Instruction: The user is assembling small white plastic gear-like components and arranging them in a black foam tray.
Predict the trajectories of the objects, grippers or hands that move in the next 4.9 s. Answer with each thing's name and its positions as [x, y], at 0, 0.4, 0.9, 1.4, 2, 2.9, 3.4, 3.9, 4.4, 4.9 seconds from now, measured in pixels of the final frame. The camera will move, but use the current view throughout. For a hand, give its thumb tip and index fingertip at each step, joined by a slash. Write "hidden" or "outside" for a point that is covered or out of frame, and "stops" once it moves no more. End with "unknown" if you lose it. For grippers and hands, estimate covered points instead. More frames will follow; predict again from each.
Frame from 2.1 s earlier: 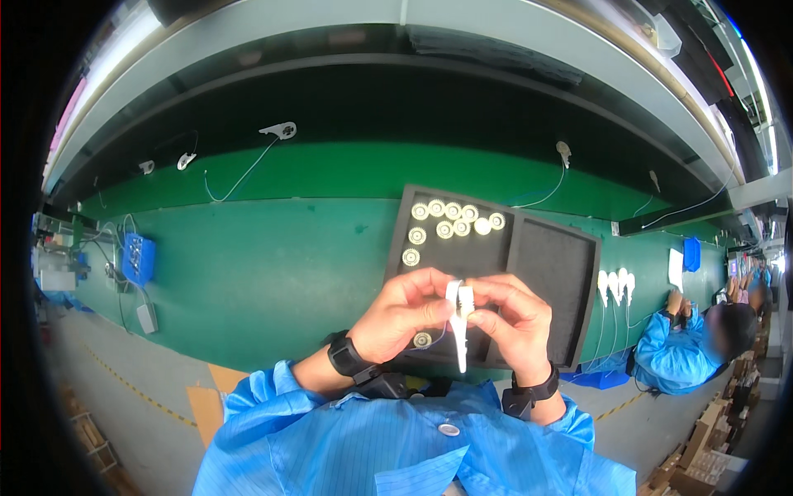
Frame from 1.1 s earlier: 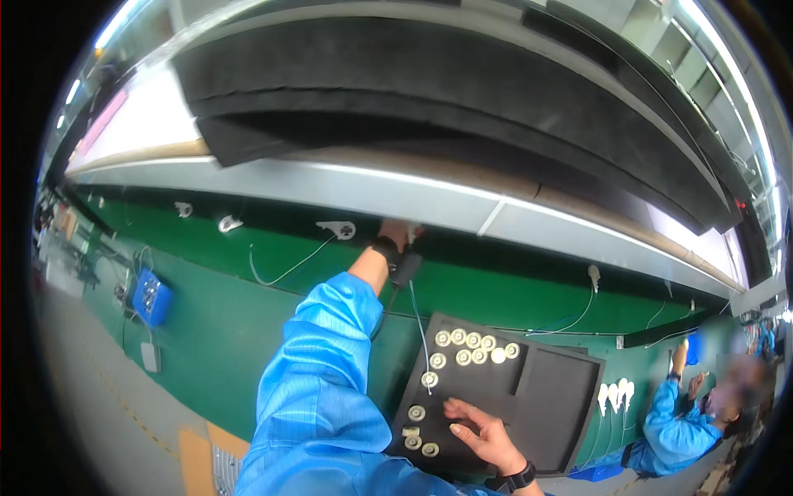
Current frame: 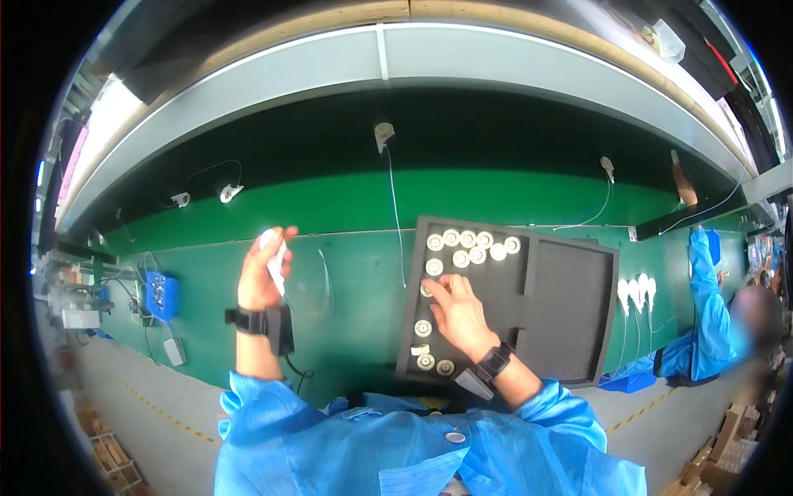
white plastic housing with wire: [273, 254] [384, 331] [464, 356] [461, 366] [450, 364] [331, 169] [330, 156] stops
white plastic housing with wire: [230, 192] [230, 192] [230, 192] [230, 192] [230, 192] [230, 192] [262, 189] [287, 188] [115, 301] [447, 324]
white plastic gear: [426, 288] [452, 305] [501, 324] [479, 332] [466, 341] [332, 166] [333, 152] stops
white plastic gear: [434, 265] [434, 265] [434, 265] [434, 265] [434, 265] [434, 265] [434, 265] [434, 265] [427, 268] [499, 308]
left hand: [273, 231]/[279, 230] [367, 296]/[402, 279] [448, 315]/[470, 299] [459, 329]/[472, 320] [462, 341]/[475, 328] [333, 169]/[326, 165] [288, 172]/[283, 170] [296, 185]/[276, 194] [124, 276]/[103, 266] [430, 300]/[458, 290]
right hand: [436, 308]/[426, 287] [452, 314]/[454, 295] [501, 339]/[506, 301] [480, 346]/[483, 315] [463, 356]/[476, 334] [432, 310]/[426, 292] [431, 298]/[428, 287] [462, 289]/[460, 275] [433, 282]/[433, 256] [493, 325]/[497, 288]

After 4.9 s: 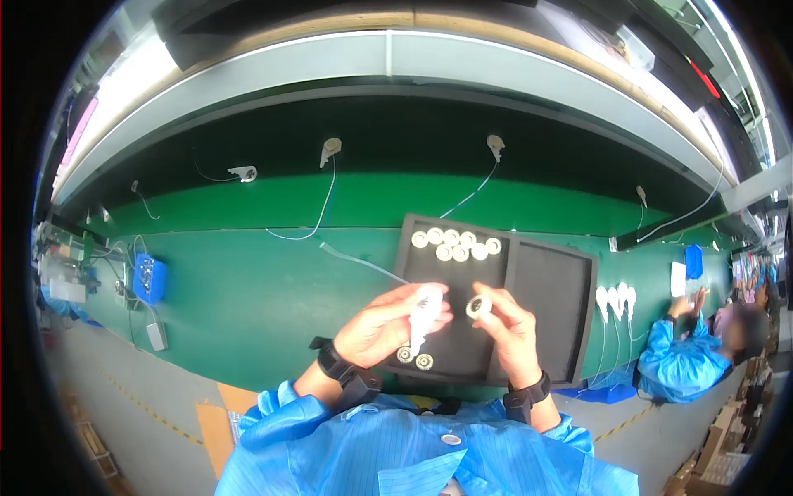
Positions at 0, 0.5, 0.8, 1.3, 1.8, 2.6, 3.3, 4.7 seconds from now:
white plastic housing with wire: [424, 310] [456, 317] [454, 326] [460, 330] [595, 304] [617, 300] [614, 293] [614, 293]
white plastic housing with wire: [244, 174] [244, 174] [244, 174] [244, 174] [244, 174] [244, 174] [316, 160] [467, 353]
white plastic gear: [478, 305] [473, 316] [471, 316] [465, 319] [589, 299] hidden hidden hidden
white plastic gear: [403, 323] [403, 323] [403, 323] [403, 323] [403, 323] [403, 323] [403, 323] [477, 334]
left hand: [413, 293]/[440, 285] [446, 295]/[465, 299] [455, 306]/[473, 299] [460, 327]/[472, 309] [513, 350]/[525, 334] [430, 322]/[437, 318] [313, 174]/[317, 155] [451, 333]/[466, 312]
right hand: [473, 321]/[478, 286] [464, 333]/[476, 307] [466, 331]/[473, 306] [462, 340]/[471, 314] [574, 321]/[551, 301] [611, 306]/[626, 296] [504, 313]/[504, 295] [472, 355]/[478, 322]

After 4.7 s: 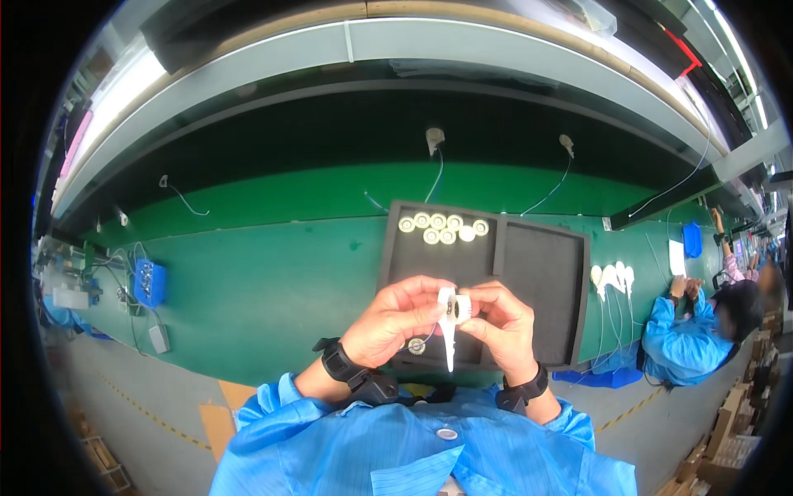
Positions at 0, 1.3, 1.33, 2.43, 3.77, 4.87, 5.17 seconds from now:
white plastic housing with wire: [447, 316] [259, 181] [250, 167] [372, 147] stops
white plastic housing with wire: [164, 181] [164, 181] [164, 181] [164, 181] hidden [419, 281] [436, 304]
white plastic gear: [463, 308] [263, 175] [254, 162] [377, 144] stops
white plastic gear: [392, 326] [392, 326] [392, 326] [408, 307] hidden [464, 277] [467, 294]
left hand: [437, 305]/[452, 287] [276, 187]/[273, 171] [269, 174]/[264, 157] [231, 215]/[225, 216] [221, 182]/[223, 180] [400, 272]/[424, 273] [430, 278]/[454, 275]
right hand: [459, 327]/[464, 295] [407, 336]/[408, 315] [404, 335]/[403, 315] [404, 314]/[405, 297] [422, 297]/[422, 288] [485, 280]/[460, 260] [485, 301]/[466, 276]

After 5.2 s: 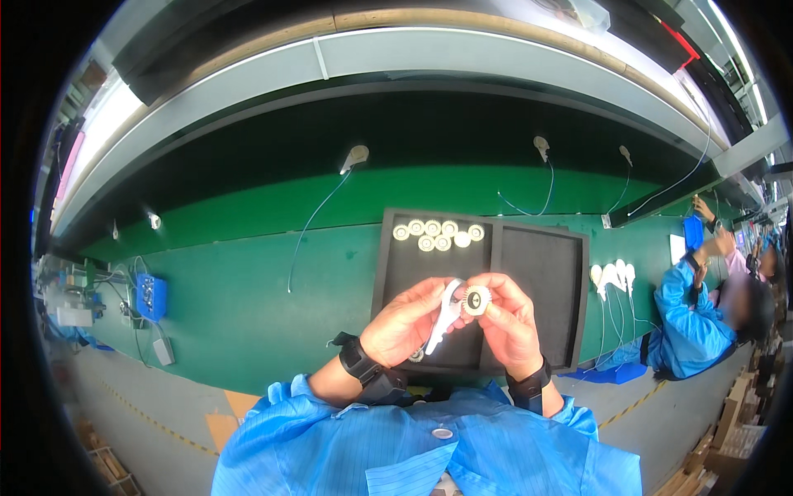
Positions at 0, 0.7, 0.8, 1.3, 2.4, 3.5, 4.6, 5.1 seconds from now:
white plastic housing with wire: [445, 312] [449, 326] [448, 328] [443, 322] [284, 233] [270, 170] stops
white plastic gear: [476, 300] [462, 308] [459, 310] [457, 306] [286, 228] [273, 166] stops
white plastic gear: [416, 355] [416, 355] [416, 355] [416, 355] [416, 355] [404, 353] [394, 321] [428, 288]
left hand: [436, 285]/[460, 281] [441, 307]/[461, 289] [442, 309]/[461, 289] [441, 316]/[452, 285] [280, 230]/[282, 217] [285, 201]/[278, 192] [402, 328]/[397, 323] [236, 211]/[218, 220]
right hand: [493, 307]/[473, 282] [464, 322]/[466, 296] [464, 323]/[465, 297] [458, 323]/[460, 293] [417, 334]/[409, 315] [419, 357]/[401, 349] [396, 331]/[395, 310] [426, 297]/[426, 274]

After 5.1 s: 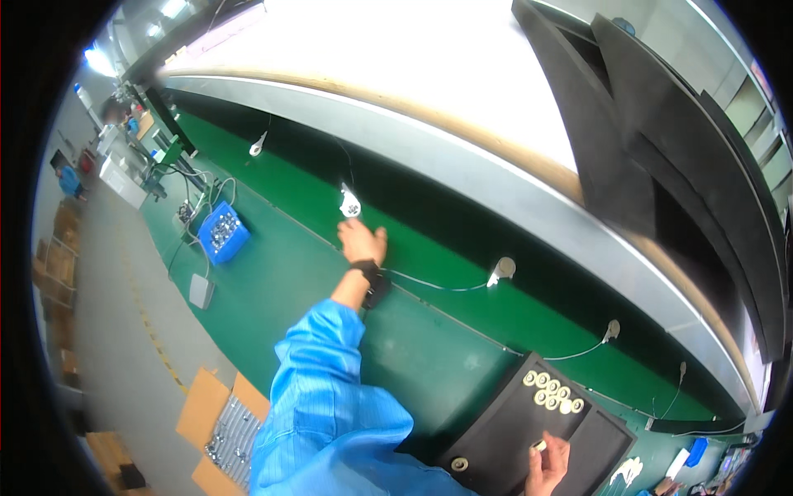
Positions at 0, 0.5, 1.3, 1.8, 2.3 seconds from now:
white plastic housing with wire: [349, 202] [355, 186] [566, 490] outside outside
white plastic gear: [540, 445] [545, 442] [564, 479] [553, 483] [550, 489]
left hand: [384, 233]/[359, 226] [379, 201]/[363, 188] [537, 477]/[551, 452] [542, 480]/[546, 472] [542, 487]/[538, 486]
right hand: [535, 451]/[547, 435] [539, 447]/[549, 435] [561, 494]/[573, 465] outside/[561, 472] outside/[558, 479]

